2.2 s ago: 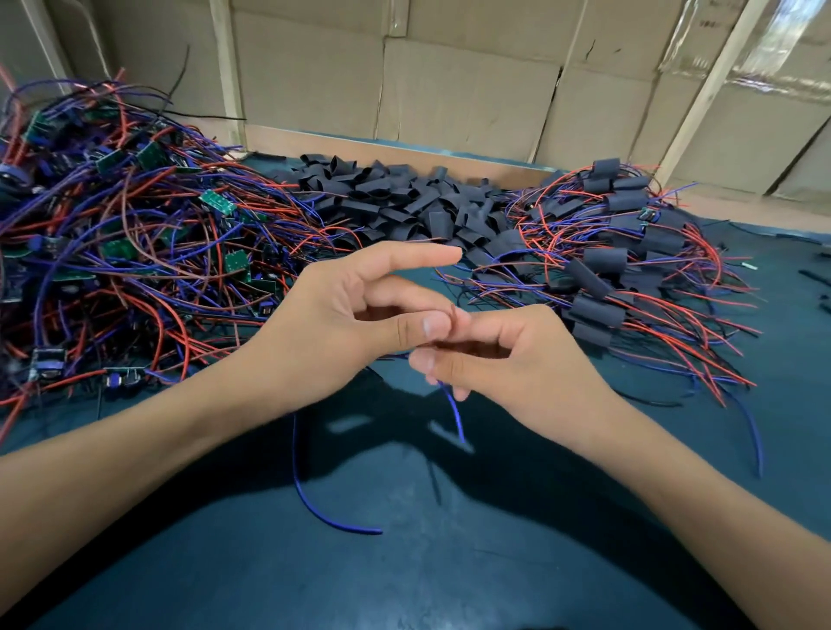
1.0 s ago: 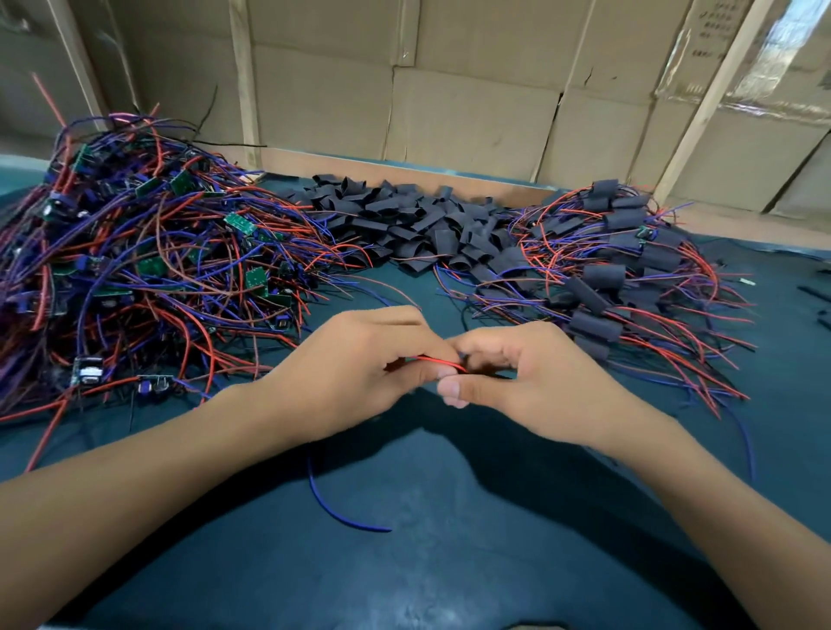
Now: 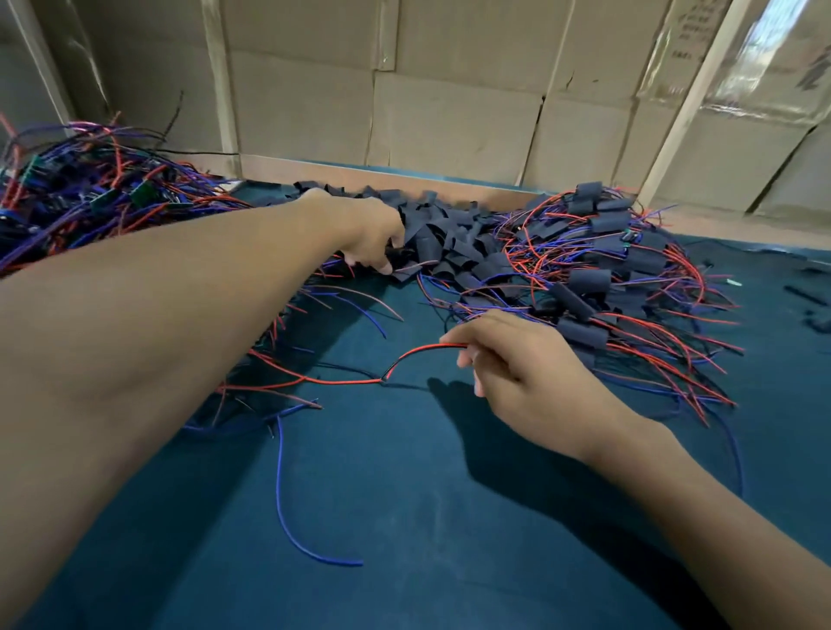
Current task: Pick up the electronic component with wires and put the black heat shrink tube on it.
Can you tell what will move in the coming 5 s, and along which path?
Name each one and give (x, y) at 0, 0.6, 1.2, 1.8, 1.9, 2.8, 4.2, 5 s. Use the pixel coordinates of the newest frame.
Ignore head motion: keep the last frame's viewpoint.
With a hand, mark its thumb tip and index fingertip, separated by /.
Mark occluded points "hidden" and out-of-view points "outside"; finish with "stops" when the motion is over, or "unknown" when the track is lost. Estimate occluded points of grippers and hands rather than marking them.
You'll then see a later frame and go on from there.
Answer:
small circuit board with wires: (457, 347) (477, 354) (511, 316) (463, 351) (458, 359) (413, 339) (456, 281) hidden
black heat shrink tube: hidden (403, 271) (389, 324) (371, 315) (352, 301) (387, 330) (485, 287) hidden
left hand: (384, 269)/(393, 243) (398, 294)/(402, 259) (391, 339)/(382, 326) (383, 327)/(376, 318) (362, 312)/(355, 302) (383, 339)/(390, 299) (392, 317)/(392, 258) (270, 317)/(264, 303)
right hand: (489, 352)/(449, 344) (460, 353)/(453, 361) (471, 305)/(466, 310) (430, 365)/(427, 357) (435, 376)/(424, 359) (434, 356)/(424, 337) (500, 306)/(503, 294) (511, 302)/(505, 268)

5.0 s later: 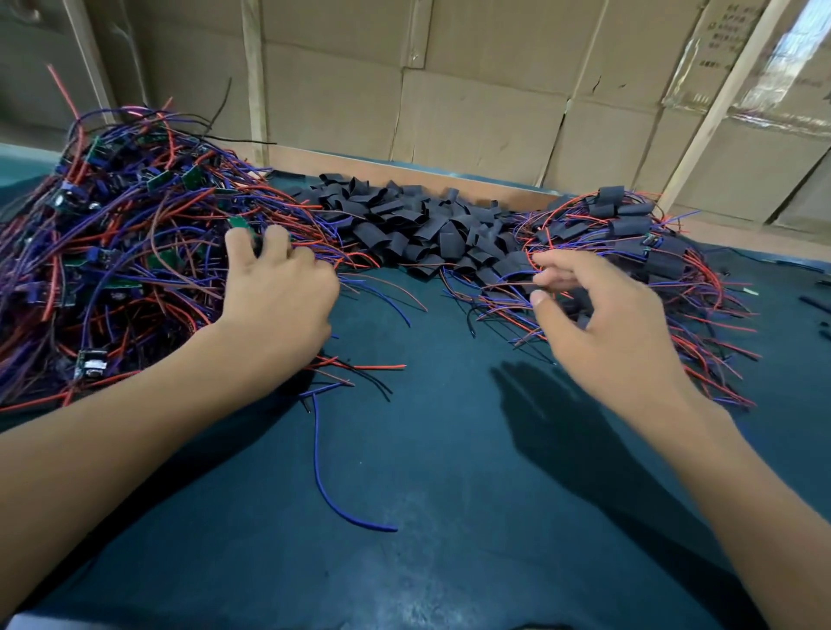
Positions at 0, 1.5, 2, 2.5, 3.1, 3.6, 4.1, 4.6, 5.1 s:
small circuit board with wires: hidden hidden hidden (523, 320) (508, 298) (560, 371) (561, 367) (568, 369) (485, 355)
black heat shrink tube: hidden hidden hidden (411, 255) (410, 297) (421, 293) (432, 308) (431, 303) (394, 291)
left hand: (306, 301)/(300, 287) (382, 247)/(374, 224) (377, 269)/(386, 244) (392, 292)/(387, 272) (414, 311)/(409, 285) (425, 313)/(429, 269) (437, 326)/(440, 278) (437, 320)/(441, 273) (402, 294)/(405, 285)
right hand: (540, 296)/(536, 263) (553, 270)/(508, 309) (545, 281)/(552, 263) (517, 320)/(511, 313) (521, 291)/(503, 294) (509, 303)/(497, 331) (524, 301)/(512, 335) (528, 314)/(526, 338) (481, 367)/(471, 342)

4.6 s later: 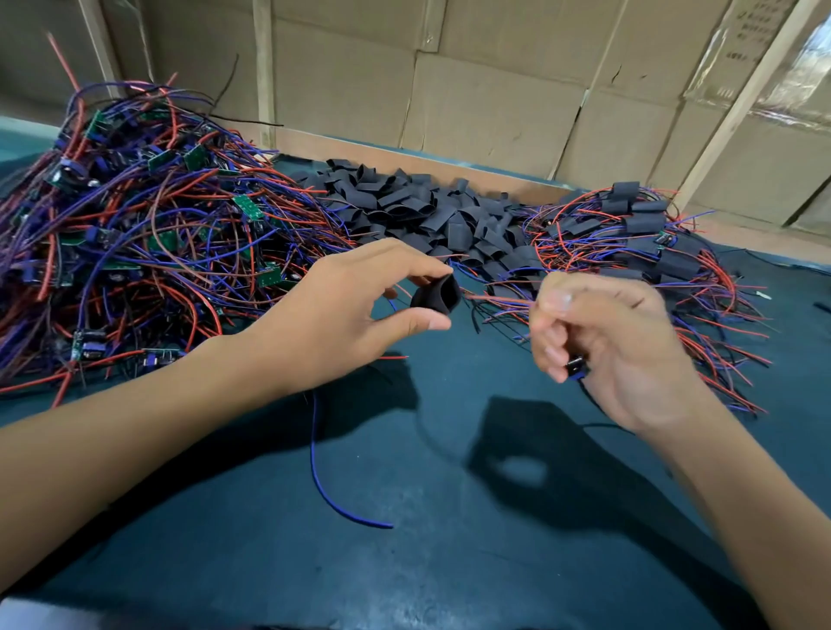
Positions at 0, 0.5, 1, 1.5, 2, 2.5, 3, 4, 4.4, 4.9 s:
small circuit board with wires: (575, 368) (489, 350) (485, 314) (464, 315) (462, 318) (465, 320) (458, 326) (446, 337) (447, 328) (463, 330)
black heat shrink tube: (436, 295) (399, 282) (417, 308) (429, 317) (433, 320) (412, 312) (406, 333) (424, 333) (431, 333) (434, 332)
left hand: (442, 312)/(447, 264) (407, 284)/(410, 275) (422, 324)/(425, 278) (440, 328)/(444, 281) (445, 331)/(449, 285) (419, 321)/(431, 315) (452, 339)/(454, 305) (426, 348)/(473, 303) (433, 347)/(469, 287) (443, 341)/(489, 299)
right hand: (536, 310)/(533, 334) (485, 362)/(476, 336) (505, 327)/(491, 307) (483, 330)/(480, 311) (477, 329)/(485, 320) (472, 335)/(469, 322) (468, 341)/(462, 332) (455, 334)/(459, 325) (476, 344)/(460, 328) (475, 340)/(474, 321)

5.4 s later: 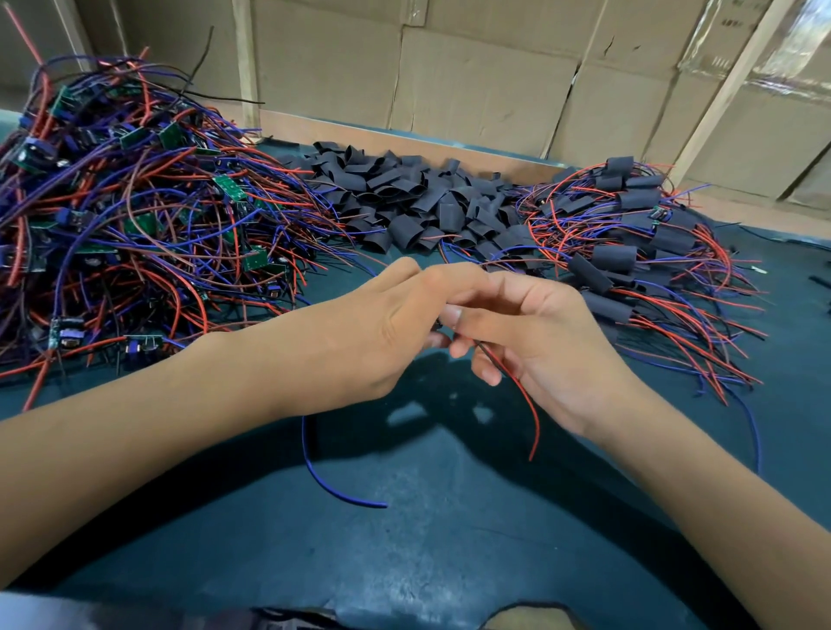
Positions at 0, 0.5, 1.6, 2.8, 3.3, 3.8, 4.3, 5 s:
small circuit board with wires: (465, 333) (457, 312) hidden hidden hidden hidden hidden hidden
black heat shrink tube: (428, 304) (431, 302) (615, 261) hidden (615, 295) stops
small circuit board with wires: hidden hidden hidden hidden hidden (394, 270) (419, 285) (316, 145)
black heat shrink tube: hidden hidden hidden hidden (406, 224) (468, 236) (478, 291) (433, 320)
left hand: (455, 327)/(486, 300) (451, 321)/(453, 277) (306, 275)/(296, 256) (389, 297)/(369, 313) (406, 307)/(384, 325) (403, 282)/(416, 253) (429, 301)/(432, 272) (319, 118)/(349, 137)
right hand: (446, 321)/(446, 307) (449, 309)/(442, 315) (620, 266)/(617, 259) (558, 246)/(544, 242) (397, 230)/(421, 235) (462, 249)/(475, 218) (470, 328)/(468, 270) (427, 357)/(438, 318)

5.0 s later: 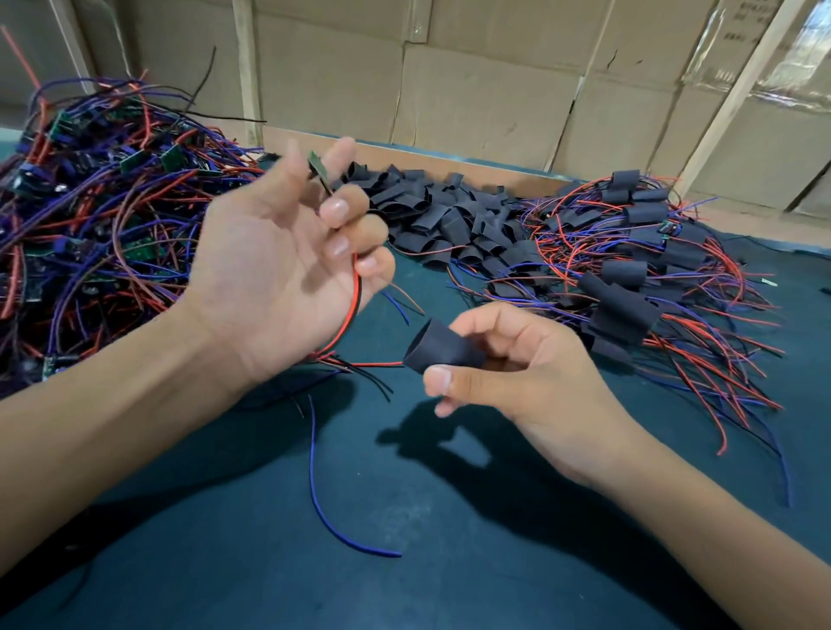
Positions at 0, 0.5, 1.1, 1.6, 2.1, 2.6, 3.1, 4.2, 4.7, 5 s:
small circuit board with wires: (318, 169) (306, 175) (290, 185) (271, 180) (289, 200) (280, 201) (286, 207) (329, 230) (371, 247) (378, 279)
black heat shrink tube: (441, 349) (420, 367) (441, 362) (443, 360) (446, 365) (441, 366) (443, 367) (484, 380) (496, 362) (496, 365)
right hand: (436, 389)/(446, 346) (404, 379)/(444, 381) (416, 407)/(421, 351) (413, 403)/(419, 339) (415, 409)/(413, 336) (414, 410)/(414, 341) (416, 415)/(414, 343) (449, 342)/(422, 397) (417, 413)/(427, 377) (421, 390)/(443, 383)

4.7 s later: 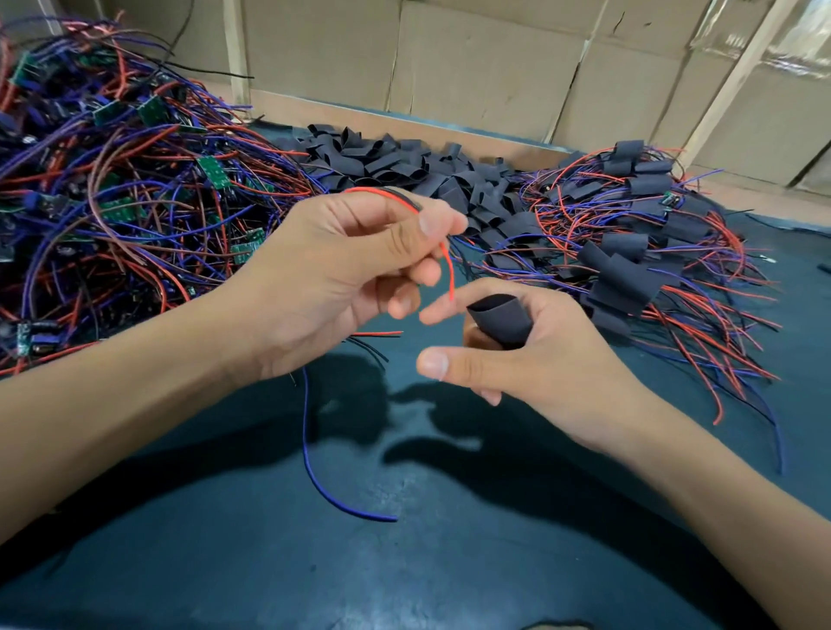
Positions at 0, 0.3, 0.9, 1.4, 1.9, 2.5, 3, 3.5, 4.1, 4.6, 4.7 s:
small circuit board with wires: (370, 192) (378, 230) (398, 226) (397, 241) (403, 264) (389, 299) (399, 241) (400, 239) (432, 231) (408, 220) (412, 227)
black heat shrink tube: (501, 320) (501, 322) (503, 324) (516, 322) (529, 322) (562, 304) (589, 276) (586, 286) (552, 302) (565, 290) (556, 297)
left hand: (439, 228)/(460, 241) (479, 266)/(471, 293) (457, 244)/(479, 272) (461, 233)/(491, 278) (418, 246)/(449, 305) (420, 253)/(445, 300) (392, 240)/(425, 229) (389, 242)/(402, 224) (424, 230)/(428, 198) (397, 225)/(406, 197) (402, 230)/(411, 204)
right hand: (418, 371)/(428, 337) (422, 347)/(445, 341) (427, 354)/(447, 333) (471, 297)/(447, 336) (478, 284)/(458, 321) (512, 261)/(482, 288) (553, 232)/(524, 269) (545, 259)/(529, 282) (489, 291)/(549, 315) (503, 283)/(496, 237) (501, 289)/(500, 278)

